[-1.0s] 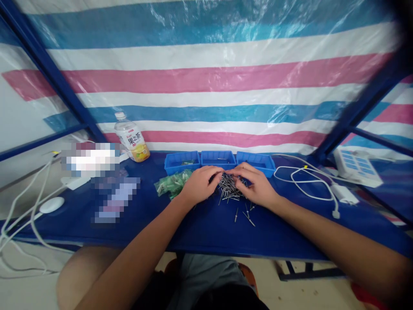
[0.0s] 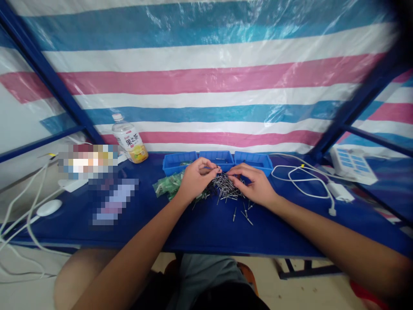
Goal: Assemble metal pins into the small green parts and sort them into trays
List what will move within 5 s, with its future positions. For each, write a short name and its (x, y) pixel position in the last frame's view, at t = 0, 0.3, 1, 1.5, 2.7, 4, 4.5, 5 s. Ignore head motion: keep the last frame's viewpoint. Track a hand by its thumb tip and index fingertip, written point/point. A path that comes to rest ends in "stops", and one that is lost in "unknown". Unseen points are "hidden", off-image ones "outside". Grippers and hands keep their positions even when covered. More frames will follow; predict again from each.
left hand: (218, 170)/(213, 169) (222, 178)/(218, 174) (228, 180)/(229, 170) (228, 180)/(231, 179) (216, 171)/(220, 170) (223, 179)/(225, 175) (226, 178)/(229, 167) (230, 180)/(231, 177)
right hand: (232, 179)/(227, 177) (231, 181)/(224, 174) (231, 180)/(225, 181) (230, 181)/(225, 181) (234, 179)/(230, 178) (231, 180)/(224, 176) (230, 180)/(228, 185) (229, 184)/(230, 189)

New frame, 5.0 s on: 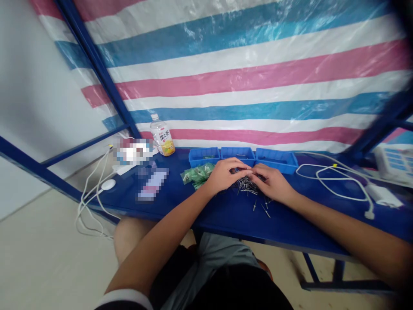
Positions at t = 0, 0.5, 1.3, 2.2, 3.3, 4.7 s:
thin metal pin: (252, 171) (251, 171) (250, 156) hidden hidden hidden
left hand: (251, 172)/(252, 169) (249, 173)/(251, 172) (238, 158)/(239, 160) (238, 161)/(239, 164) (242, 167)/(248, 163) (249, 169)/(249, 167)
right hand: (250, 176)/(251, 181) (251, 173)/(245, 173) (251, 152)/(249, 161) (246, 176)/(244, 175) (253, 165)/(253, 162) (250, 170)/(247, 173)

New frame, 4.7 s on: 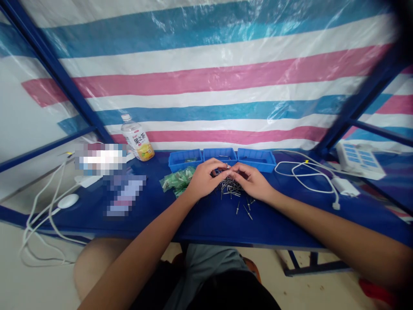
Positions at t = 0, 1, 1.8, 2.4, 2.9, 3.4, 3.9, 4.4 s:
thin metal pin: (230, 170) (230, 172) (231, 161) hidden hidden hidden hidden hidden
left hand: (230, 173)/(230, 170) (229, 172)/(228, 171) (226, 170)/(226, 175) (220, 164)/(223, 170) stops
right hand: (231, 174)/(229, 177) (230, 177)/(227, 178) (232, 161)/(237, 171) (223, 194)/(218, 194) (224, 191)/(221, 192) (225, 189)/(223, 191) (224, 191)/(217, 191) (224, 190)/(215, 190)

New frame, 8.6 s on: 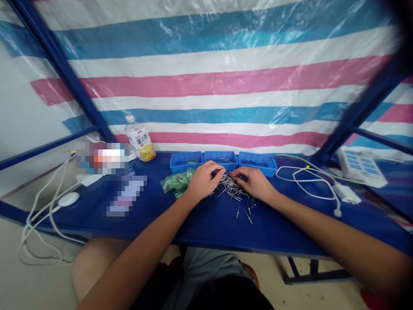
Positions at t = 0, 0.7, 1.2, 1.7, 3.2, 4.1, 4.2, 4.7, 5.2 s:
thin metal pin: hidden (231, 173) (228, 176) (231, 171) (228, 175) (239, 156) (237, 156) hidden hidden
left hand: (224, 171)/(226, 173) (225, 173)/(227, 171) (226, 178)/(234, 171) (224, 176)/(226, 177) (227, 176)/(227, 157) (223, 168)/(221, 155) stops
right hand: (236, 178)/(232, 178) (235, 177)/(232, 176) (236, 182)/(228, 178) (237, 176)/(231, 171) (232, 178)/(230, 179) (240, 162)/(236, 166) (238, 162)/(234, 165) (229, 185)/(227, 177) (232, 181)/(232, 181)

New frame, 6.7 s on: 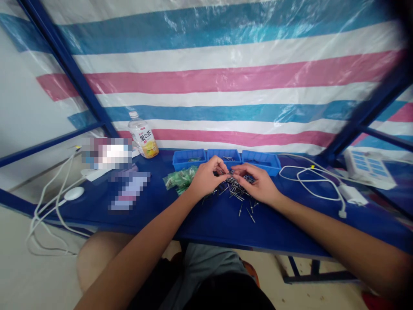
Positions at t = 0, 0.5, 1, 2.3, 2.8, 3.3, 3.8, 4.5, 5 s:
small green plastic bag of parts: hidden hidden hidden (205, 185) (202, 175) (228, 169) (235, 168) (238, 167) (232, 166)
left hand: (230, 176)/(224, 171) (230, 175)/(229, 165) (233, 174)/(233, 173) (215, 166)/(216, 166) (205, 177)/(203, 173) (224, 166)/(223, 166) (230, 171)/(230, 162) (231, 174)/(237, 168) (231, 173)/(231, 168)
right hand: (236, 177)/(231, 171) (234, 179)/(231, 177) (235, 177)/(232, 181) (228, 184)/(222, 182) (232, 180)/(227, 179) (232, 179)/(231, 162) (235, 174)/(234, 172) (237, 171)/(239, 167) (246, 165)/(235, 165)

